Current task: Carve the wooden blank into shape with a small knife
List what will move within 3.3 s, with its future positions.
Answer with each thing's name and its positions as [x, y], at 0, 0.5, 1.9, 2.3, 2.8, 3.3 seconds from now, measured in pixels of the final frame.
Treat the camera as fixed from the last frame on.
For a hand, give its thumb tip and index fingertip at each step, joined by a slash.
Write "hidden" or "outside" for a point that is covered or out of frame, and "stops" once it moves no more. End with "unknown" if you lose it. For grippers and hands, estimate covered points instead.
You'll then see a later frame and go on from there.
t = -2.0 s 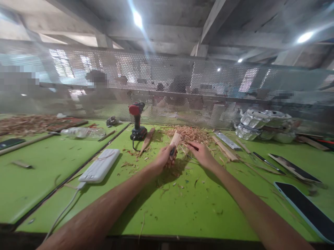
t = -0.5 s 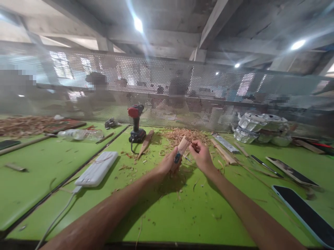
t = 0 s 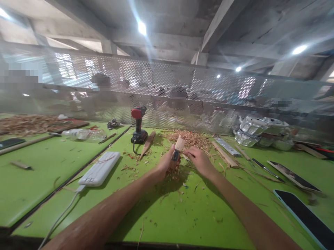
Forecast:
pale wooden blank with blue sticker: [177, 149] [178, 149] [178, 150] [184, 152] [178, 150] [179, 150]
small carving knife: [187, 153] [188, 153] [188, 151] [214, 143] [192, 149] [189, 153]
left hand: [175, 143]/[179, 159] [184, 152]/[178, 159] [188, 158]/[180, 159] [192, 163]/[183, 165] [189, 159]/[178, 161] [188, 160]/[180, 163]
right hand: [184, 152]/[181, 155] [184, 153]/[180, 154] [185, 151]/[184, 154] [208, 139]/[206, 143] [188, 149]/[186, 152] [187, 152]/[187, 154]

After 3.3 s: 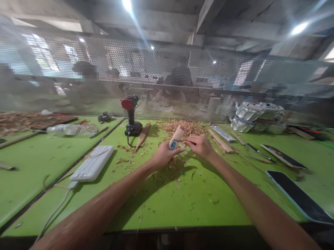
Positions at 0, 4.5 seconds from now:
left hand: [185, 149]/[177, 152] [183, 144]/[173, 146]
right hand: [184, 141]/[184, 143] [196, 128]/[197, 130]

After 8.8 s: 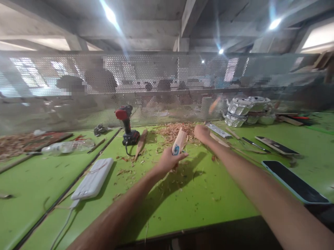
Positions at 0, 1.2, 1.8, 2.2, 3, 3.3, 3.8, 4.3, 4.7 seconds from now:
pale wooden blank with blue sticker: [178, 144] hidden [169, 145] [175, 146] [163, 138] [180, 159] [174, 146] [166, 141] [170, 144]
small carving knife: hidden hidden hidden hidden [181, 133] [191, 130] [188, 134] [172, 146] [179, 139]

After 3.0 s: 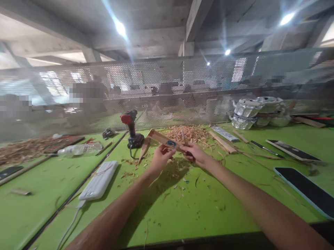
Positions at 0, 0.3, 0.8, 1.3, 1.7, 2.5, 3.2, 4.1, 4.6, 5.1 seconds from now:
pale wooden blank with blue sticker: [165, 142] [183, 163] [177, 150] [169, 145] [173, 148] [170, 144] [179, 150] [171, 145] [175, 147] [175, 149]
small carving knife: [184, 137] [194, 134] [191, 138] [175, 150] [182, 143] [177, 150] [201, 137] [179, 150] [188, 144] hidden
left hand: [177, 149]/[174, 146] [179, 152]/[183, 153] [187, 159]/[178, 160] [179, 148]/[170, 154] [182, 153]/[174, 157] [177, 146]/[172, 155] [186, 160]/[180, 159] [178, 150]/[174, 151] [182, 155]/[178, 154] [175, 148]/[175, 149]
right hand: [181, 147]/[179, 147] [193, 148]/[190, 144] [187, 139]/[189, 143] [178, 151]/[171, 151] [187, 142]/[182, 140] [176, 151]/[172, 153] [198, 136]/[195, 136] [178, 151]/[175, 153] [188, 143]/[185, 142] unknown

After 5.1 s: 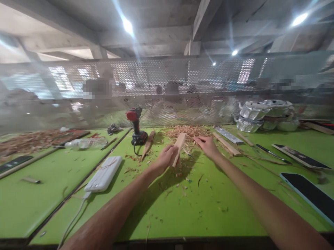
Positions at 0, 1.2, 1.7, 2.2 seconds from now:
pale wooden blank with blue sticker: [178, 149] [174, 146] [183, 157] [174, 146]
left hand: [178, 147]/[178, 149] [181, 149]/[177, 145] [188, 157]/[186, 161] [183, 153]/[177, 150]

